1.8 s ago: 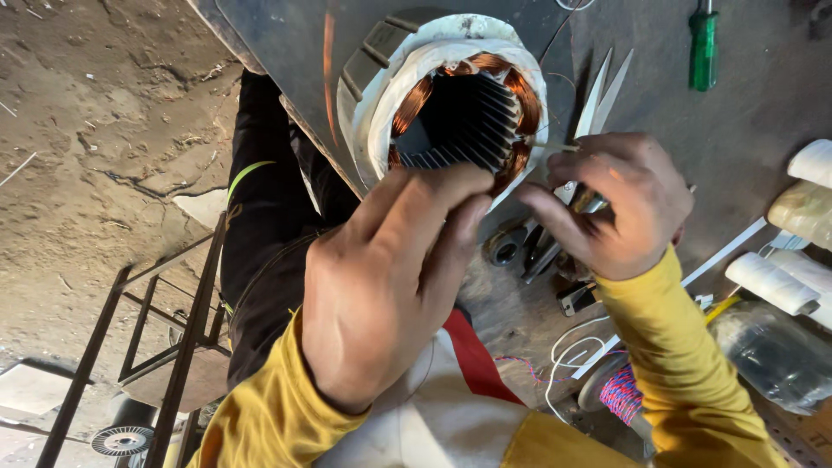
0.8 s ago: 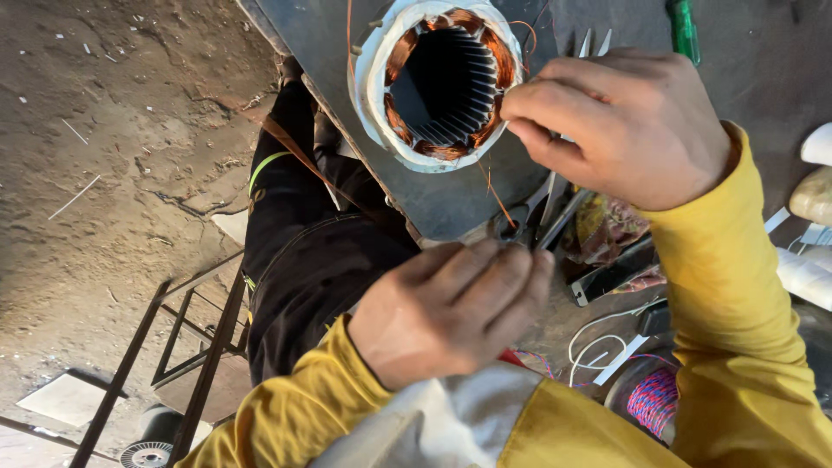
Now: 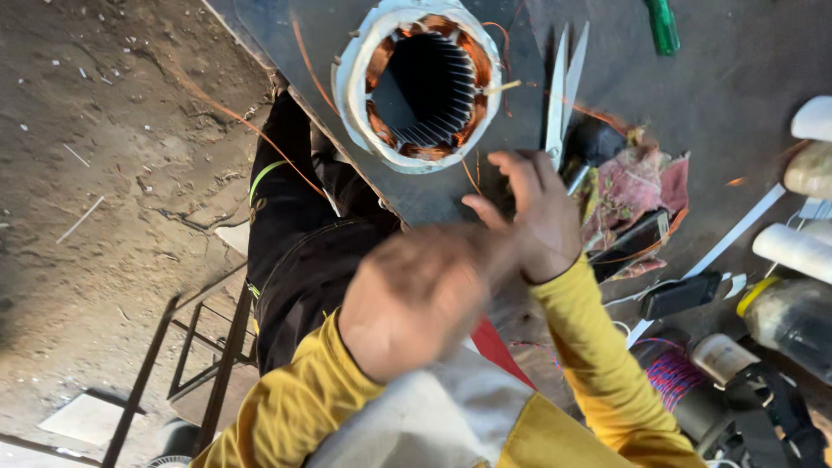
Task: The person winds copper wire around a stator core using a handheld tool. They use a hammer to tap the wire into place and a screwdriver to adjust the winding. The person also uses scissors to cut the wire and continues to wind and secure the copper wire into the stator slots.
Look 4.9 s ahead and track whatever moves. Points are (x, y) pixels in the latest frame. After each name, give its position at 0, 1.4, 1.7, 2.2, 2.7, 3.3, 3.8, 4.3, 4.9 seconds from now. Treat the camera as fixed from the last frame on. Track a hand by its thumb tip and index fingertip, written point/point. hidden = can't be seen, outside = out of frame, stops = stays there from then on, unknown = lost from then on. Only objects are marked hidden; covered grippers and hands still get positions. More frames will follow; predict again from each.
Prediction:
thin copper wire strand: (473, 175) (591, 112) (600, 112) (594, 116) (616, 121) (627, 142) (603, 136) (536, 152) (520, 150)
left hand: (484, 276)/(507, 224) (481, 156)/(464, 143) (460, 173)/(462, 137) (464, 180)/(473, 148) (460, 181)/(479, 142) (490, 204)/(495, 141) (504, 208)/(468, 215) (471, 200)/(464, 196) (467, 198)/(465, 123)
right hand: (474, 204)/(494, 160) (508, 150)/(539, 154) (494, 134)/(502, 133) (509, 132)/(509, 136) (506, 132)/(524, 132) (509, 142)/(515, 147) (521, 149)/(529, 153) (548, 145)/(543, 139) (545, 146)/(546, 150)

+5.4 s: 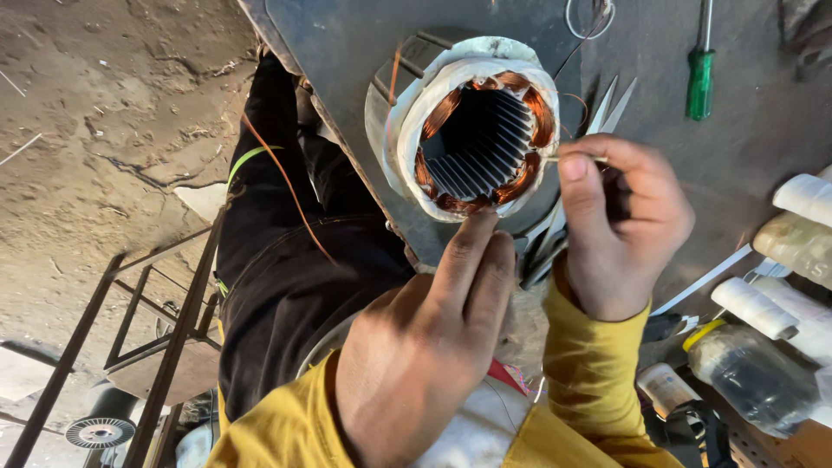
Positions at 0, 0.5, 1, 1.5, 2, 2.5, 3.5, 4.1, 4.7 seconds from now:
stator core with copper windings: (468, 127) (468, 127) (468, 127) (468, 127) (468, 127) (510, 99) (499, 90) stops
thin copper wire strand: (494, 227) (464, 254) (481, 278) (476, 237) (547, 284) (597, 317) (618, 324) (578, 323) (524, 318)
left hand: (467, 292)/(484, 232) (446, 300)/(436, 250) (369, 287)/(379, 243) (239, 244)/(222, 215) (346, 390)/(339, 355) (511, 223)/(552, 196) (542, 428)/(571, 408) (535, 366)/(535, 361) (480, 360)/(487, 356)
right hand: (568, 161)/(577, 154) (599, 155)/(584, 163) (636, 189)/(591, 155) (487, 230)/(480, 216) (568, 284)/(558, 281) (626, 337)/(612, 324) (710, 338)/(715, 354) (695, 317)/(702, 327) (711, 308)/(710, 308)

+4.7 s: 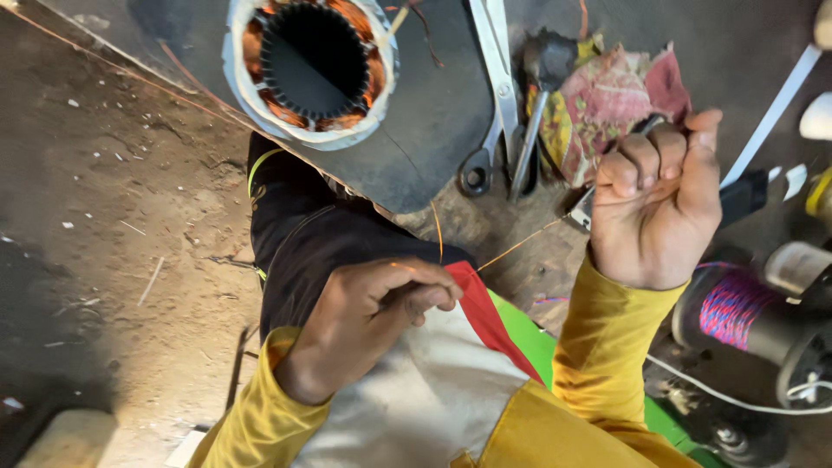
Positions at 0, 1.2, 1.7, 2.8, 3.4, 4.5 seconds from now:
stator core with copper windings: (312, 62) (344, 87) (356, 88) (346, 62) (357, 84) (349, 79)
green-handled screwdriver: outside outside outside hidden (496, 145) (487, 123)
thin copper wire strand: (514, 247) (467, 115) (440, 102) hidden hidden hidden
left hand: (437, 292)/(448, 288) (406, 129)/(370, 77) (411, 117)/(374, 110) (399, 135)/(389, 79) (388, 148)/(392, 96) (378, 147)/(380, 94)
right hand: (706, 146)/(701, 147) (488, 100)/(484, 92) (449, 110)/(467, 71) unknown

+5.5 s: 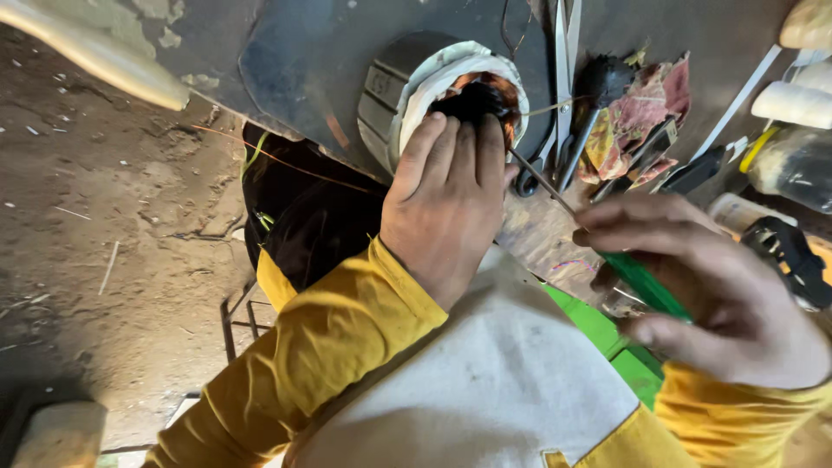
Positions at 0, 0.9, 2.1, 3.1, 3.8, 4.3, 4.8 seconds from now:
stator core with copper windings: (445, 109) (476, 111) (474, 111) (481, 115) (494, 133) (552, 177) (556, 204)
green-handled screwdriver: (603, 247) (617, 263) (680, 200) (676, 323) (654, 132) (643, 38) (643, 38)
thin copper wire strand: hidden hidden (588, 219) (588, 219) (588, 219) (581, 149) (557, 110)
left hand: (513, 169)/(485, 116) (539, 162)/(503, 111) (519, 160)/(508, 135) (509, 151)/(506, 125) (532, 149)/(515, 152) (556, 183)/(562, 157) (539, 124)/(550, 106)
right hand: (619, 319)/(601, 236) (613, 334)/(612, 290) (740, 217)/(717, 198) (590, 277)/(607, 258) (615, 42)/(634, 45) (578, 153)/(597, 113) (540, 101)/(546, 100)

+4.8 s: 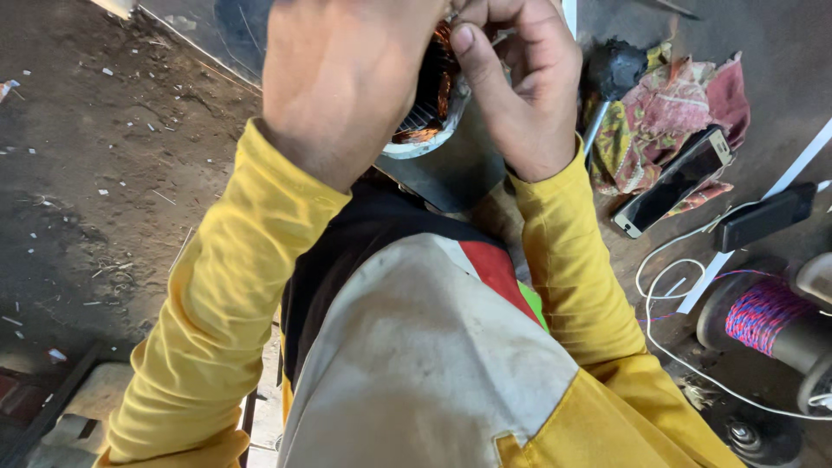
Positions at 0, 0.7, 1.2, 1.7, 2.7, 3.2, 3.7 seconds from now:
thin copper wire strand: (452, 23) (460, 28) (458, 30) (485, 45) (513, 197) (557, 144) hidden
left hand: (421, 29)/(430, 9) (434, 31)/outside (435, 34)/(458, 13) unknown
right hand: (459, 34)/(469, 36) (468, 42)/(475, 45) (472, 40)/(472, 37) (496, 49)/(493, 35) (461, 161)/(467, 133) (584, 144)/(582, 139) (618, 232)/(627, 214)

